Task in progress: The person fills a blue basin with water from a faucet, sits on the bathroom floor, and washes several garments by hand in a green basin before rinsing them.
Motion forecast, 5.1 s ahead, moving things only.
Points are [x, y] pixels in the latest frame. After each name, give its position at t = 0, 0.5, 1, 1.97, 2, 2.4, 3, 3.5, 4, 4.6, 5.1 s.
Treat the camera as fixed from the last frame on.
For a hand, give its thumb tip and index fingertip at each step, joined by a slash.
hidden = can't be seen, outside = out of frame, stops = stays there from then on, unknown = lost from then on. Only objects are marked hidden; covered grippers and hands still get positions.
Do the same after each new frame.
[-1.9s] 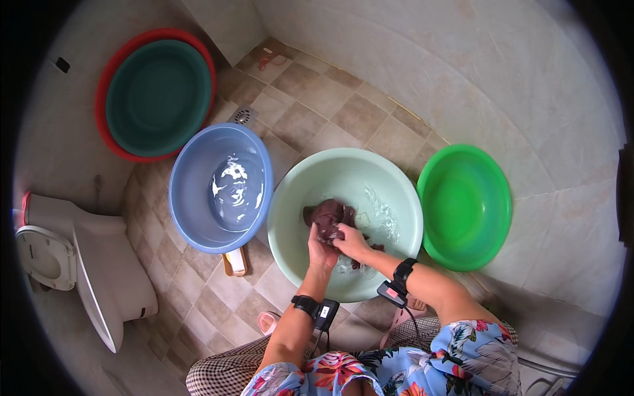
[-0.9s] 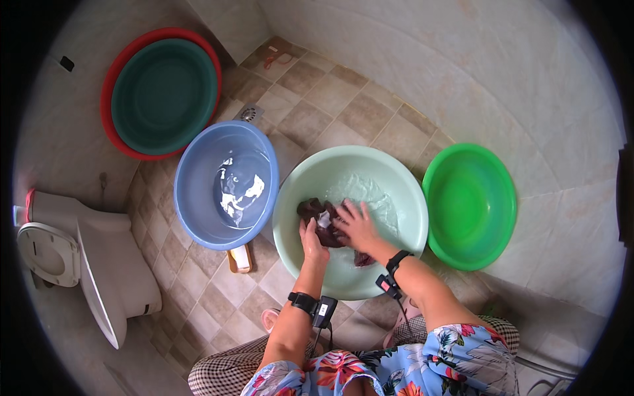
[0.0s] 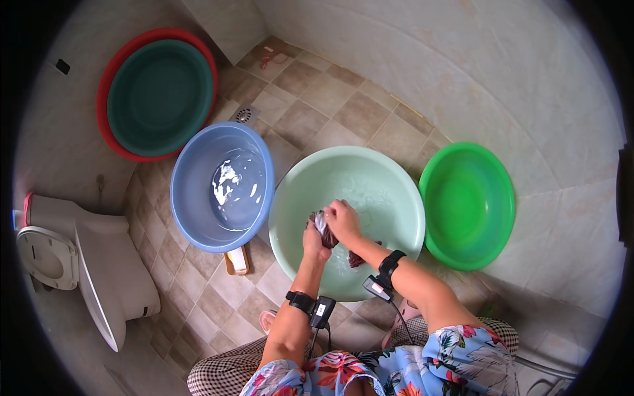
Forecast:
brown underwear with gray lining: [324, 229] [326, 220] [326, 217] [331, 215] [331, 215] [327, 223] [315, 213] [328, 225] [318, 220] stops
left hand: [311, 216]/[321, 213] [293, 208]/[310, 201] [292, 207]/[296, 204] [298, 216]/[301, 216] [298, 216]/[300, 216] [311, 227]/[301, 226] [308, 224]/[318, 220] [312, 215]/[326, 209] [301, 228]/[293, 225] [304, 217]/[314, 214] [302, 218]/[293, 218]
right hand: [324, 212]/[330, 211] [341, 198]/[341, 206] [350, 188]/[350, 198] [345, 194]/[345, 198] [345, 194]/[346, 197] [343, 218]/[342, 208] [305, 226]/[312, 222] [327, 200]/[336, 204] [338, 225]/[334, 208] [300, 254]/[303, 249] [337, 214]/[336, 191]

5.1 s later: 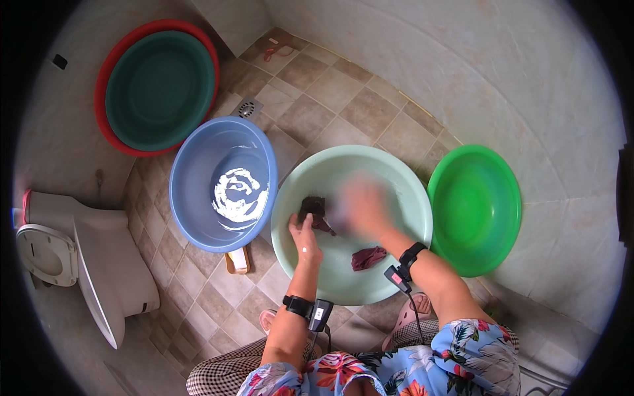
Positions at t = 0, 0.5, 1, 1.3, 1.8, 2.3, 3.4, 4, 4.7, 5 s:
brown underwear with gray lining: [325, 215] [327, 218] [332, 216] [329, 223] [320, 235] [331, 205] [342, 226] [355, 224] [348, 219] [357, 226]
left hand: [310, 215]/[300, 214] [317, 226]/[313, 226] [325, 230]/[325, 228] [309, 220]/[331, 215] [317, 225]/[330, 221] [313, 222]/[315, 221] [326, 217]/[348, 221] [359, 226]/[368, 225] [341, 217]/[360, 227] [367, 229]/[367, 233]
right hand: [345, 212]/[346, 188] [347, 238]/[332, 215] [350, 220]/[343, 211] [328, 238]/[321, 218] [313, 233]/[319, 231] [351, 224]/[349, 205] [355, 208]/[344, 205] [345, 211]/[347, 204] [371, 197]/[343, 190] [335, 209]/[346, 204]

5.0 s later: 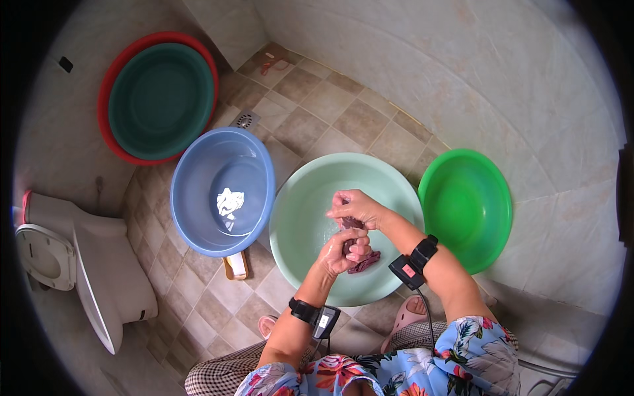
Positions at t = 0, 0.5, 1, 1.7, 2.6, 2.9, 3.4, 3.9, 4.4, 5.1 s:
brown underwear with gray lining: [351, 230] [344, 231] [258, 191] [246, 202] stops
small maroon garment: [366, 262] [366, 262] [366, 262] [346, 243] [325, 239] [334, 236] [337, 224] [323, 233] [333, 219] [338, 218]
left hand: [359, 231]/[359, 235] [358, 232]/[354, 231] [310, 220]/[309, 217] [341, 253]/[337, 238] [317, 228]/[329, 225] [318, 226]/[329, 224] [320, 232]/[318, 232] [313, 231]/[321, 229] [332, 230]/[330, 216] [315, 236]/[308, 231]
right hand: [329, 213]/[339, 208] [327, 220]/[329, 213] [251, 192]/[261, 164] [353, 239]/[353, 237] [323, 256]/[328, 252] [335, 222]/[344, 227] [359, 222]/[360, 216] [313, 248]/[320, 244] [343, 213]/[342, 207] [352, 226]/[357, 221]

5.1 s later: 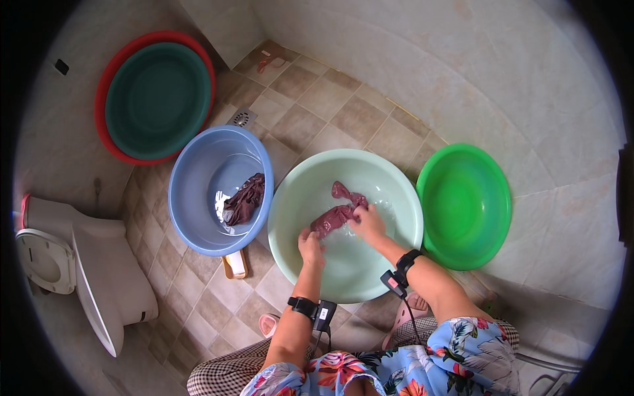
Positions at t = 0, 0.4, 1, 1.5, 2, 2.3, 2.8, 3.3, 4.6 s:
small maroon garment: [338, 213] [332, 226] [334, 231] [337, 222] [348, 233] [356, 232] [355, 225] [355, 225] [231, 196]
left hand: [316, 231]/[308, 227] [315, 224]/[326, 222] [309, 222]/[321, 221] [329, 233]/[339, 237] [344, 218]/[353, 223] [357, 223]/[363, 223] [358, 227]/[356, 238] [366, 229]/[359, 238] [221, 202]/[217, 196]
right hand: [352, 221]/[357, 216] [334, 243]/[335, 238] [342, 205]/[349, 213] [348, 230]/[348, 225] [347, 220]/[343, 206] [346, 214]/[337, 204] [337, 209]/[343, 207] [331, 193]/[333, 197] [244, 188]/[248, 182]

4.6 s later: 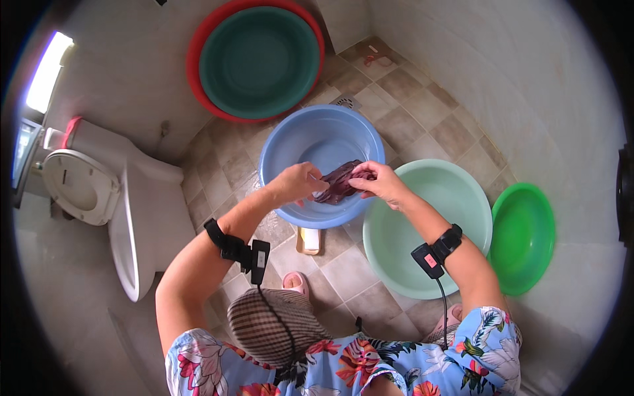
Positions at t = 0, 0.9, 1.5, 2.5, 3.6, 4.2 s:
brown underwear with gray lining: [337, 178] [337, 178] [319, 187] [313, 182] [313, 168] [320, 154]
small maroon garment: [342, 185] [304, 192] [291, 194] stops
left hand: [326, 187]/[318, 179] [314, 204]/[315, 205] [320, 204]/[319, 187] [303, 186]/[309, 185] [290, 170]/[304, 167] [306, 175]/[307, 175]
right hand: [351, 180]/[354, 175] [339, 205]/[343, 200] [320, 182]/[319, 181] [335, 202]/[334, 187] [342, 161]/[348, 162] [336, 127]/[330, 125]

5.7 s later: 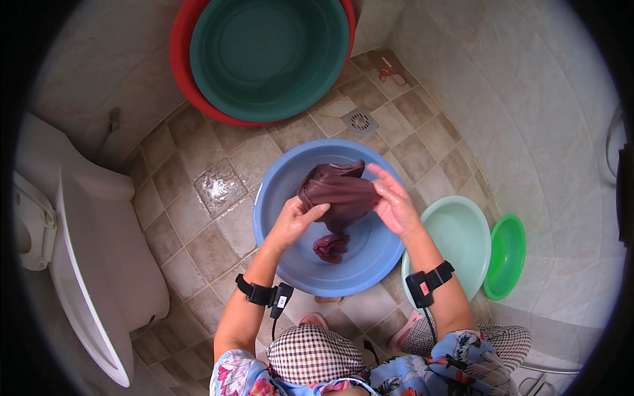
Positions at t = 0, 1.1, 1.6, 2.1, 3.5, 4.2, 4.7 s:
brown underwear with gray lining: [338, 194] [345, 189] [325, 205] [326, 215] [336, 206] [335, 191] [346, 192]
left hand: [328, 210]/[332, 192] [326, 218]/[327, 204] [314, 190]/[331, 184] [332, 203]/[344, 207] [336, 219]/[336, 194] [315, 182]/[324, 167] [337, 211]/[335, 193]
right hand: [376, 184]/[369, 167] [391, 180]/[390, 158] [330, 240]/[315, 224] [346, 211]/[334, 203] [364, 194]/[359, 192] [347, 218]/[357, 200] [368, 183]/[361, 182]

